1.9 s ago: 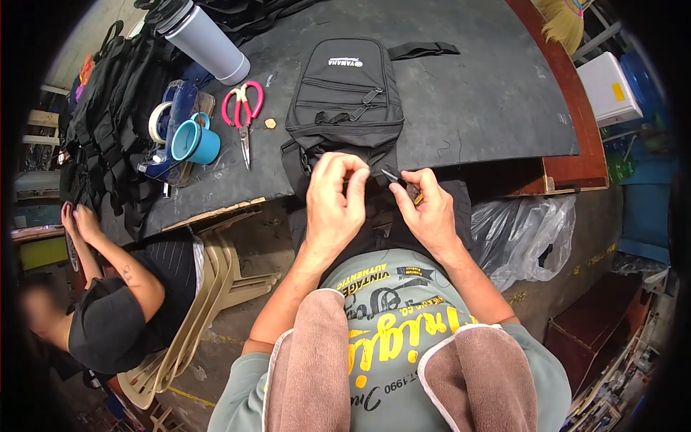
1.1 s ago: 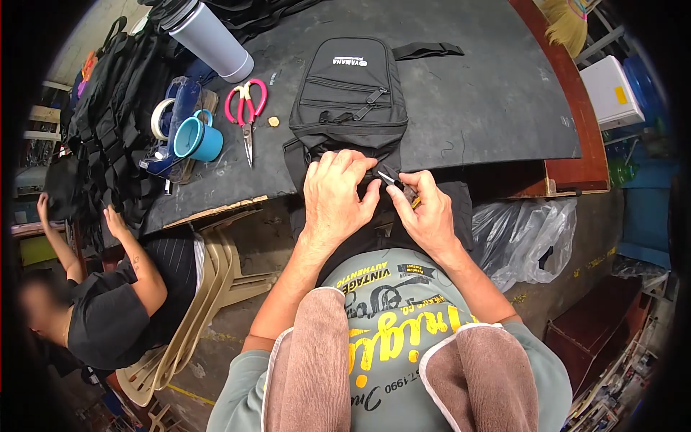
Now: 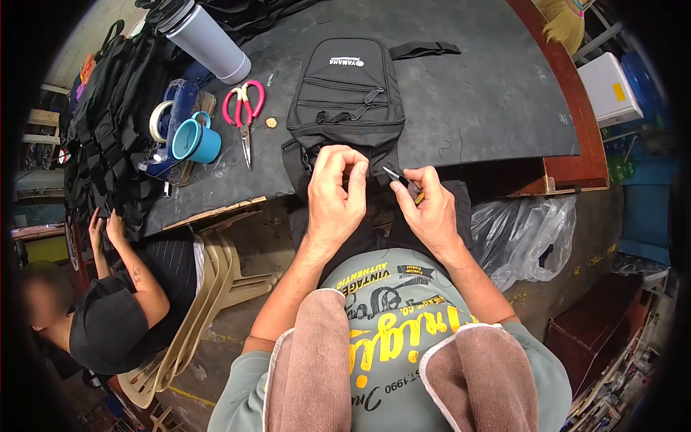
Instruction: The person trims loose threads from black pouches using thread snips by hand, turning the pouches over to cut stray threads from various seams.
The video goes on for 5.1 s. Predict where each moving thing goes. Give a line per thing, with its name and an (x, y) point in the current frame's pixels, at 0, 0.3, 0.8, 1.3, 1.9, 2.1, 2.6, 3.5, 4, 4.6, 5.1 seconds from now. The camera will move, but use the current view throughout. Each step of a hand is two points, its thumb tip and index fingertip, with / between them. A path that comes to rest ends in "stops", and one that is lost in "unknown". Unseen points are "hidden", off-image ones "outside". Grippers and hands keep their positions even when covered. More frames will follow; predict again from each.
small thread snips: (404, 183) (403, 181) (403, 182) (404, 181) (394, 186) (395, 184) (400, 184) (410, 179) (391, 192) (366, 187) (400, 181)
left hand: (365, 165)/(363, 164) (373, 173)/(372, 165) (367, 174)/(365, 169) (355, 163)/(352, 164) (361, 172)/(357, 172) (356, 173)/(353, 177) (317, 182)/(309, 155) (340, 208)/(334, 203) (339, 175)/(336, 172) (336, 173)/(335, 168) (308, 184)/(308, 170)
right hand: (393, 186)/(409, 176) (393, 186)/(409, 175) (393, 186)/(410, 175) (393, 186)/(409, 175) (386, 189)/(398, 182) (388, 187)/(399, 180) (395, 187)/(400, 169) (405, 181)/(411, 171) (379, 197)/(393, 181) (355, 191)/(368, 185) (379, 181)/(393, 167)

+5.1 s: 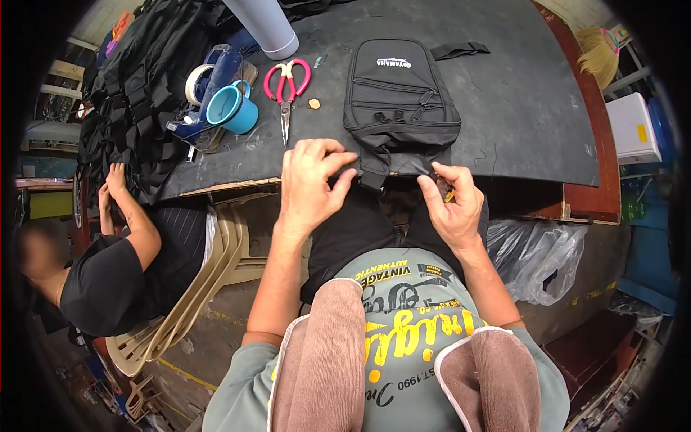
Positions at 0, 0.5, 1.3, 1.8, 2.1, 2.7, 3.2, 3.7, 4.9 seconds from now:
small thread snips: (438, 183) (385, 180) (385, 180) (409, 187) (464, 191) (456, 190) (447, 186) (462, 197) hidden
left hand: (346, 170)/(350, 156) (348, 173)/(346, 168) (351, 180)/(347, 175) (356, 180)/(358, 172) (420, 181)/(421, 168) (423, 182)/(430, 178) (426, 167)/(430, 160) (311, 156)/(321, 163) (379, 180)/(390, 175)
right hand: (418, 179)/(434, 168) (376, 184)/(388, 171) (373, 182)/(386, 174) (392, 192)/(410, 173) (454, 188)/(470, 178) (443, 187)/(457, 181) (437, 185)/(448, 184) (446, 191)/(458, 182) (486, 232)/(489, 230)

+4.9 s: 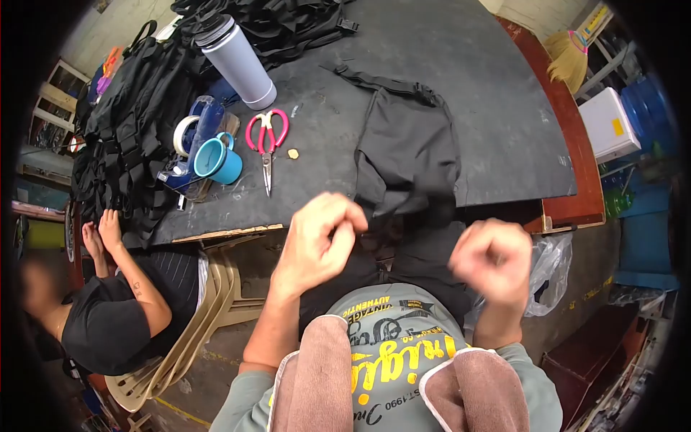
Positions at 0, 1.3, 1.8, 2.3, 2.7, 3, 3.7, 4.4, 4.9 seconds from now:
small thread snips: hidden (462, 219) (466, 219) (462, 218) (448, 220) (446, 219) (440, 218) (442, 222) (435, 224)
left hand: (354, 227)/(364, 222) (417, 212)/(419, 204) (426, 207)/(430, 200) (428, 209)/(431, 195) (418, 208)/(416, 203) (419, 209)/(417, 204) (415, 208)/(415, 204) (399, 218)/(403, 207) (401, 220)/(402, 213)
right hand: (453, 265)/(457, 263) (448, 218)/(461, 204) (451, 218)/(466, 205) (449, 219)/(464, 204) (438, 221)/(450, 210) (432, 218)/(443, 208) (429, 217)/(438, 212) (429, 219)/(438, 211) (418, 222)/(430, 211)

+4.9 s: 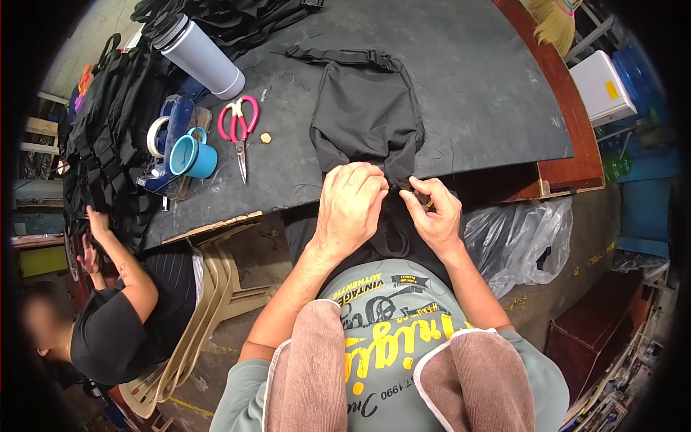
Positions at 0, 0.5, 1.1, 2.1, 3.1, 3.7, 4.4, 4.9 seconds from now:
small thread snips: (419, 194) (414, 194) (398, 197) (368, 191) (356, 173) (351, 190) (359, 185) (372, 192)
left hand: (381, 193)/(380, 186) (376, 193)/(377, 187) (312, 199)/(311, 197) (332, 205)/(330, 206) (318, 180)/(318, 183) (318, 181)/(317, 183) (331, 191)/(305, 153) (330, 188)/(309, 153)
right hand: (401, 194)/(412, 181) (400, 191)/(408, 180) (384, 199)/(391, 180) (351, 187)/(356, 177) (342, 177)/(356, 167) (338, 192)/(348, 183) (343, 188)/(346, 166) (347, 192)/(350, 182)

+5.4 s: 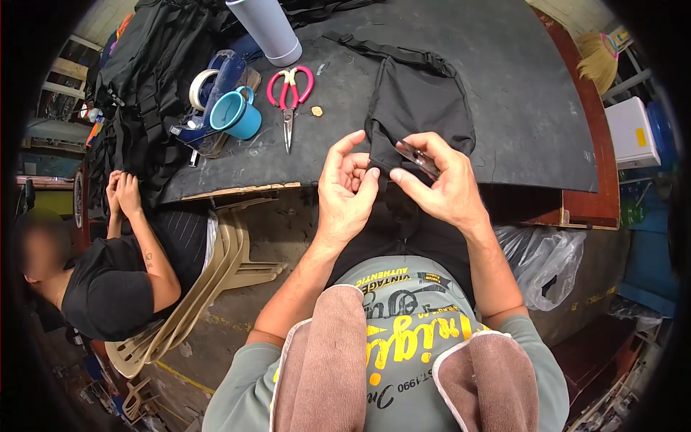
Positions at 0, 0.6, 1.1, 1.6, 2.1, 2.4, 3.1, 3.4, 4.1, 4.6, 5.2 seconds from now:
black Yamaha pouch: (421, 112) (419, 110) (421, 111) (422, 112) (421, 113) (406, 119) (406, 122) stops
small thread snips: (419, 160) (413, 159) (408, 168) (407, 169) (408, 168) (504, 170) (458, 179) (475, 183) (468, 195) (461, 200) (447, 202)
left hand: (377, 172)/(359, 132) (376, 173)/(360, 132) (378, 171)/(359, 131) (378, 173)/(360, 132) (376, 173)/(359, 133) (344, 163)/(344, 142) (422, 203)/(414, 158) (427, 203)/(416, 151) (428, 198)/(415, 154) stops
right hand: (398, 165)/(405, 148) (401, 159)/(412, 147) (397, 170)/(409, 164) (398, 173)/(411, 167) (399, 167)/(411, 164) (476, 160)/(482, 155) (444, 181)/(439, 185) (450, 181)/(453, 177) (445, 186)/(447, 180) (427, 200)/(448, 182) (432, 200)/(434, 184)

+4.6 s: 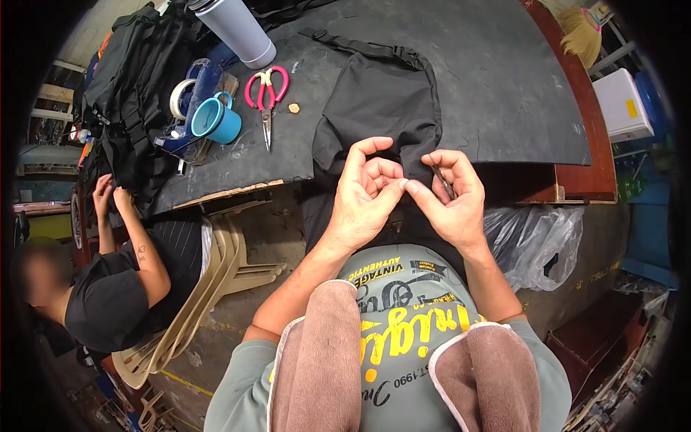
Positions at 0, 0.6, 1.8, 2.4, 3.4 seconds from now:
black Yamaha pouch: (379, 110) (379, 110) (375, 111) (376, 112) (398, 111)
small thread snips: (443, 180) (427, 184) (431, 168) (436, 185) (473, 166)
left hand: (406, 182)/(387, 141) (406, 182)/(389, 143) (385, 176)/(384, 168) (391, 183)/(386, 178) (435, 168)/(417, 136)
right hand: (407, 184)/(427, 163) (412, 183)/(412, 166) (405, 176)/(436, 186) (410, 182)/(409, 175) (452, 161)/(465, 155)

